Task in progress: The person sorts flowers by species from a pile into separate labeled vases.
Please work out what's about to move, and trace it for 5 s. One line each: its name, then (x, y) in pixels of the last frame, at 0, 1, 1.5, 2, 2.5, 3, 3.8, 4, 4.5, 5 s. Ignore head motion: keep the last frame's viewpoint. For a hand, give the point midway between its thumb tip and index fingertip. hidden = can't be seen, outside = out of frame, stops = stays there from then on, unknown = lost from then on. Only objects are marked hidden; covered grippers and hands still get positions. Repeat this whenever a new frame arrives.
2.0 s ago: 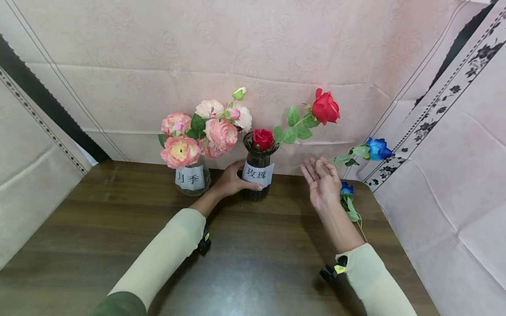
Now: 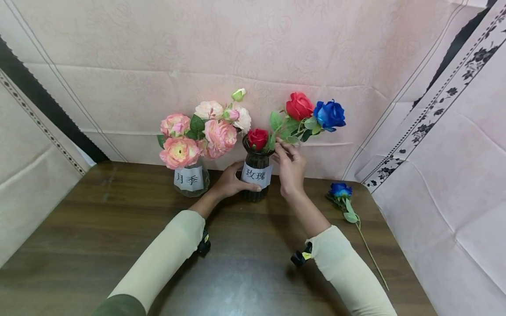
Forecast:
right hand: (274, 142) (280, 141) (277, 159) (293, 178) (311, 187) (323, 195) (359, 204) (363, 209) (364, 230) (358, 240)

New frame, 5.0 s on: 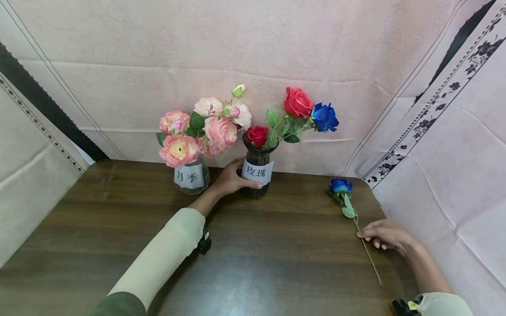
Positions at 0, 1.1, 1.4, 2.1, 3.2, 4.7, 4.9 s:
blue rose: (343, 194) (327, 185) (338, 184) (371, 184) (383, 158) (379, 126) (376, 122)
right hand: (358, 237) (325, 217) (322, 210) (333, 200) (333, 172) (322, 135) (317, 133)

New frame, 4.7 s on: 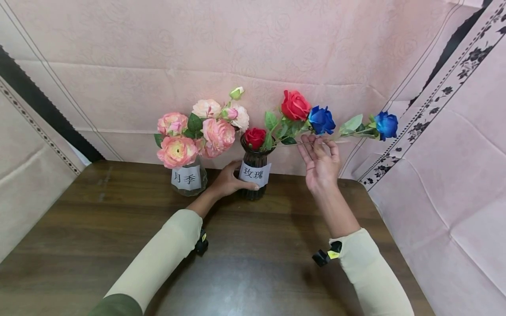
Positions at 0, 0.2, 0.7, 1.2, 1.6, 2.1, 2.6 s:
blue rose: (375, 129) (371, 125) (355, 112) (342, 116) (347, 109) (323, 108) hidden
right hand: (319, 137) (314, 136) (299, 134) (286, 138) (286, 138) (276, 143) unknown

